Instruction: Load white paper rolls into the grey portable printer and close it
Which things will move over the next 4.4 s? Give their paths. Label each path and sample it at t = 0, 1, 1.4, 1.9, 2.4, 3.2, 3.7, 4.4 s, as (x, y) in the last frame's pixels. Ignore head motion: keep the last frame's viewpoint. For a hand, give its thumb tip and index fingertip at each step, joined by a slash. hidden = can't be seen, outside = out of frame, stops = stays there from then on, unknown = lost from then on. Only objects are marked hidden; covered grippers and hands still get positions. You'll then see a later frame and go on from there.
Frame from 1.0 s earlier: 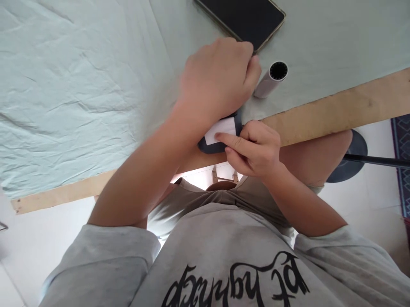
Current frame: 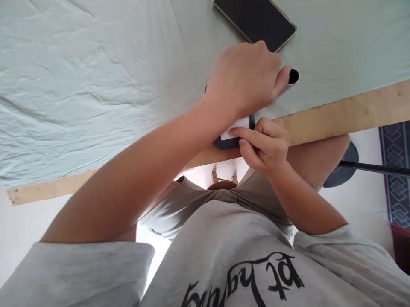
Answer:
grey portable printer: (232, 132) (230, 113) (230, 113) (229, 114) stops
white paper roll with narrow core: (236, 128) (234, 126) (234, 126) (234, 126) (234, 126) (233, 110) (332, 73) (324, 70)
left hand: (283, 66)/(258, 88) (238, 154)/(212, 107) (236, 152)/(213, 109) (236, 152)/(209, 106) (191, 131)/(190, 130) (198, 138)/(183, 161) (201, 140)/(184, 160) (207, 139)/(190, 159)
right hand: (243, 137)/(230, 134) (253, 121)/(250, 96) (250, 120)/(246, 97) (250, 121)/(250, 96) (244, 112)/(249, 93) (242, 112)/(225, 98) (350, 73)/(342, 57) (322, 91)/(353, 42)

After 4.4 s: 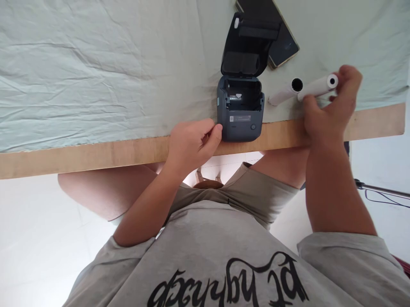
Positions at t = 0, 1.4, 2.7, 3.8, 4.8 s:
grey portable printer: (241, 106) (241, 106) (242, 103) (246, 106) (250, 99)
white paper roll with narrow core: (318, 87) (327, 87) stops
white paper roll with wide core: (286, 92) (241, 86) (244, 109) (245, 119) (245, 119)
left hand: (219, 126)/(200, 145) (219, 130)/(200, 147) (237, 122)/(227, 91) (236, 111)/(225, 90) (216, 95)/(214, 79)
right hand: (311, 106)/(339, 71) (249, 97)/(245, 98) unknown

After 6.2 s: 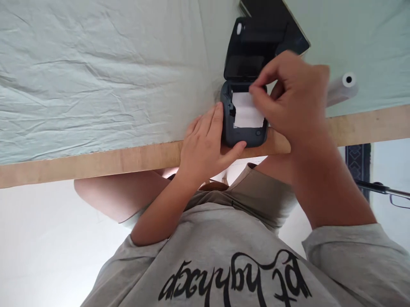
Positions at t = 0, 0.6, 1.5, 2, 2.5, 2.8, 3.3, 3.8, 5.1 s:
white paper roll with narrow core: (341, 88) (341, 88) (341, 88) (346, 86) (335, 88) (332, 90) (334, 86) (263, 85) (250, 115)
white paper roll with wide core: (247, 107) (318, 76) (296, 97) stops
left hand: (247, 143)/(228, 105) (230, 133)/(231, 107) (232, 134)/(232, 107) (232, 134)/(228, 106) (231, 135)/(231, 105) (232, 135)/(229, 105) (234, 134)/(232, 105) (237, 137)/(230, 106) (236, 145)/(241, 126)
right hand: (255, 88)/(259, 87) (315, 86)/(317, 51) (286, 108)/(312, 77) (322, 98)/(357, 71) (318, 103)/(340, 76) (320, 108)/(336, 80) (316, 100)/(341, 69) (268, 101)/(266, 86) (281, 81)/(289, 42)

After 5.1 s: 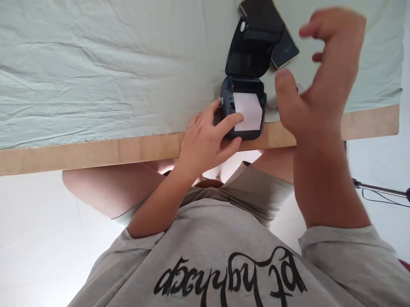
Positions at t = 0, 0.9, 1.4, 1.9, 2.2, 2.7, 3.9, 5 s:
grey portable printer: (243, 106) (244, 104) (245, 104) (245, 103) (245, 105) (244, 106) (248, 102) (248, 98)
white paper roll with narrow core: (247, 109) (247, 117) stops
left hand: (233, 137)/(238, 119) (235, 137)/(238, 105) (235, 137)/(237, 106) (235, 136)/(237, 107) (234, 136)/(236, 107) (236, 137)/(235, 102) (236, 135)/(238, 101) (243, 131)/(237, 99)
right hand: (275, 76)/(283, 42) (259, 96)/(271, 122) (256, 98)/(267, 122) (254, 98)/(269, 121) (257, 100)/(271, 123) (281, 111)/(270, 121) (267, 122)/(270, 123) (266, 124)/(266, 124)

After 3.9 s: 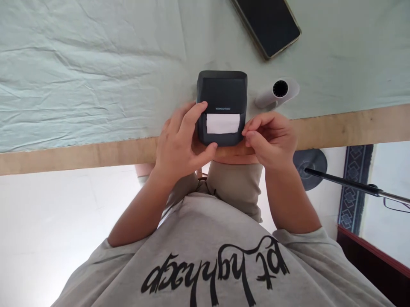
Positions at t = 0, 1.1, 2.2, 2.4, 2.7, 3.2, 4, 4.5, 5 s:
grey portable printer: (222, 107) (222, 103) (223, 109) (223, 109) (223, 109) (224, 111) (219, 114) (216, 116) (219, 113)
white paper roll with narrow core: (223, 124) (223, 124) (223, 124) (223, 124) (223, 124) (223, 124) (221, 106) (247, 66) (344, 72)
left hand: (212, 144)/(209, 108) (217, 141)/(207, 105) (226, 153)/(204, 97) (227, 151)/(206, 99) (225, 152)/(206, 101) (215, 139)/(204, 98) (212, 139)/(202, 104) (185, 143)/(202, 107) (195, 141)/(202, 105)
right hand: (244, 132)/(247, 133) (245, 133)/(242, 134) (239, 109)/(230, 95) (235, 111)/(228, 98) (233, 112)/(228, 103) (234, 114)/(240, 96) (230, 101)/(219, 84) (262, 78)/(252, 32) (311, 80)/(327, 73)

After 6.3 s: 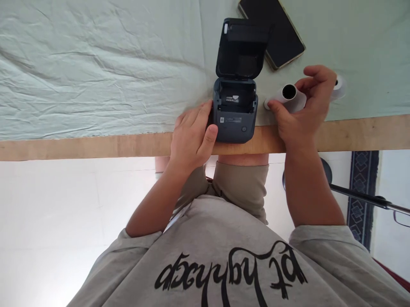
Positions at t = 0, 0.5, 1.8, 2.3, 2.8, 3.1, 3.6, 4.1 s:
grey portable printer: (235, 107) (230, 109) (235, 106) (236, 110) (238, 111) (235, 119) (236, 129) (234, 121)
white paper roll with wide core: (286, 97) (262, 91) (236, 107) (237, 110) (236, 121) (237, 120) (242, 120) (238, 122)
right hand: (269, 104)/(300, 74) (260, 101)/(262, 73) (233, 129)/(233, 120) (243, 128)/(232, 126) (243, 129)/(231, 128) (244, 127)/(231, 127) (244, 126)/(231, 127) (254, 121)/(252, 121)

